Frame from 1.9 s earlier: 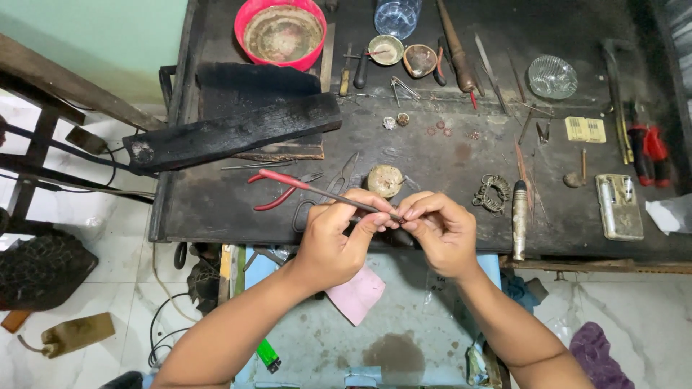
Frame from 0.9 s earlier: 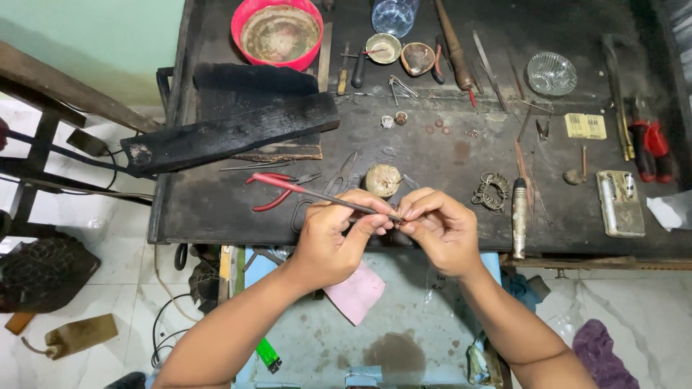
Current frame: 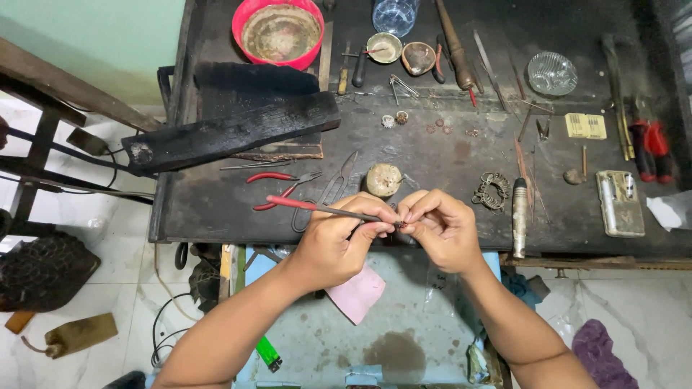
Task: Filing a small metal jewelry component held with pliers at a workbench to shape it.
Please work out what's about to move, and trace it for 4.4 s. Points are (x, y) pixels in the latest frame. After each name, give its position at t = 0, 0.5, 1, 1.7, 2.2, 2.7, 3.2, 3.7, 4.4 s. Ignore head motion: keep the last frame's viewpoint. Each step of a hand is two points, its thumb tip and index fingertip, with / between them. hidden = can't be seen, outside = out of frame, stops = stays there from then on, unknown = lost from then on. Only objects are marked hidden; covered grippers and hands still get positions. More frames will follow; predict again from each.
red-handled needle file: (334, 212) (331, 202) (333, 213) (334, 220) (334, 208) (340, 216) (336, 207) (331, 196) (331, 197)

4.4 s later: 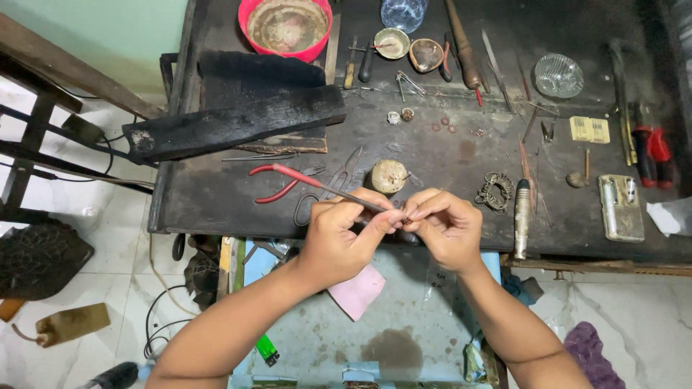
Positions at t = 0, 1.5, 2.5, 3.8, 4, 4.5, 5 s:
red-handled needle file: (338, 192) (339, 200) (337, 214) (341, 211) (345, 213) (338, 194) (337, 211)

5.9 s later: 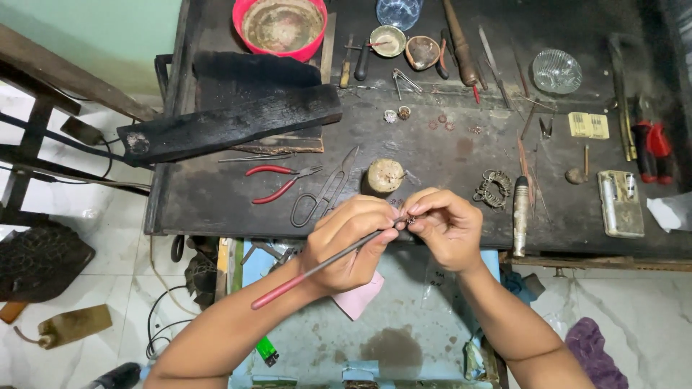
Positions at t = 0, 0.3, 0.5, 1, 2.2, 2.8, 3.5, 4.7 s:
red-handled needle file: (329, 261) (323, 200) (327, 189) (328, 196) (329, 187) (328, 198) (331, 192) (313, 195)
left hand: (394, 228)/(396, 227) (385, 209)/(385, 213) (387, 206)/(385, 210) (388, 209)/(390, 213) (385, 203)/(385, 209) (389, 206)/(389, 214) (388, 206)/(389, 210) (375, 198)/(374, 203)

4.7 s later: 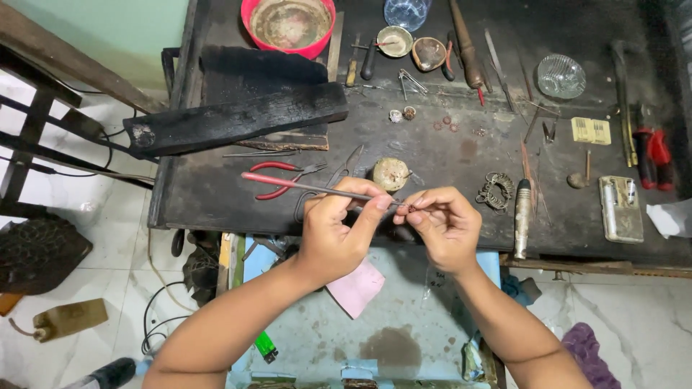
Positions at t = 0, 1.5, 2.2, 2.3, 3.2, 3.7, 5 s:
red-handled needle file: (322, 190) (346, 227) (358, 280) (357, 281) (391, 316) (383, 350) (383, 350)
small metal jewelry component: (412, 210) (406, 207) (423, 206) (425, 206) (435, 201) (440, 197) (377, 214)
metal shears with loop handles: (337, 179) (337, 179) (337, 179) (337, 179) (337, 179) (337, 179) (312, 192)
left hand: (381, 196)/(381, 200) (398, 207)/(396, 213) (403, 236)/(401, 232) (401, 238)/(398, 233) (364, 314)/(357, 308) (329, 224)/(312, 211) (329, 219)/(329, 203)
right hand: (411, 213)/(418, 205) (405, 209)/(413, 209) (429, 208)/(439, 201) (427, 210)/(435, 197) (438, 205)/(438, 191) (442, 198)/(440, 186) (387, 214)/(382, 208)

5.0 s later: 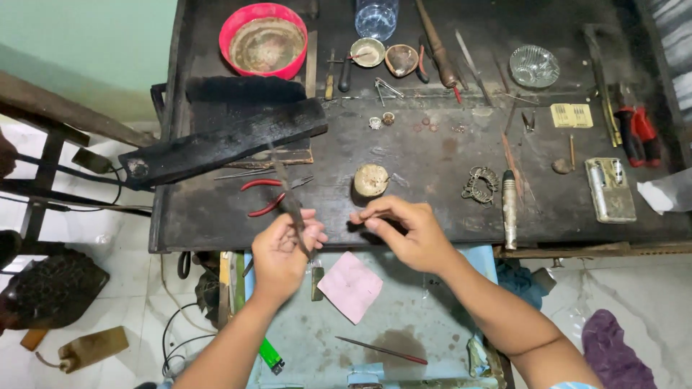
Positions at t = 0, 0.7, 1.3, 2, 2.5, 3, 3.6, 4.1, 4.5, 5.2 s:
small metal jewelry component: (357, 219) (347, 220) (364, 227) (340, 243) (352, 238) (391, 184) (395, 194) (392, 196) (394, 196) (400, 199)
metal shears with loop handles: (292, 205) (315, 216) (334, 221) (321, 214) (321, 218) (357, 234) (359, 239) (357, 240) (358, 238) (362, 237)
left hand: (315, 230)/(314, 214) (330, 242)/(327, 229) (338, 250)/(338, 241) (333, 244)/(333, 234) (333, 249)/(332, 238) (340, 268)/(340, 266) (339, 272)/(336, 274) (338, 269)/(335, 269) (348, 268)/(338, 271) (345, 269)/(339, 273)
right hand: (367, 219)/(361, 214) (354, 223)/(348, 220) (368, 222)/(364, 220) (340, 244)/(336, 239) (357, 237)/(351, 225) (395, 191)/(397, 181) (396, 202)/(400, 195) (394, 201)/(396, 195) (388, 202)/(394, 195) (397, 200)/(412, 202)

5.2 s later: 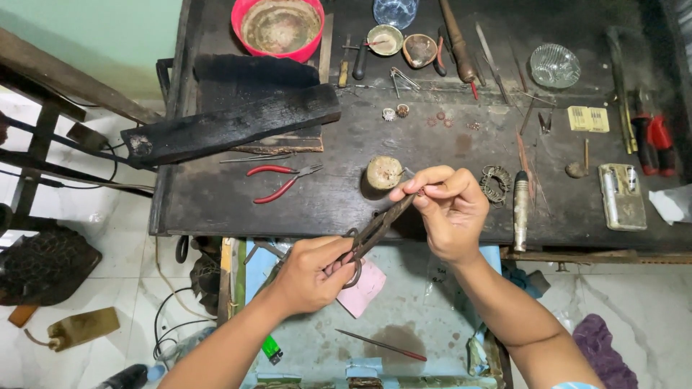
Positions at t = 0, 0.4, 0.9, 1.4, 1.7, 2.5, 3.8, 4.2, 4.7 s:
left hand: (355, 261)/(349, 265) (357, 265)/(357, 262) (356, 260)/(352, 265) (358, 264)/(353, 266) (357, 263)/(353, 265) (361, 269)/(366, 263) stops
right hand: (416, 195)/(432, 197) (418, 196)/(432, 196) (417, 194)/(430, 194) (412, 196)/(425, 196) (412, 196)/(425, 196) (419, 193)/(428, 189) (410, 194)/(420, 192) stops

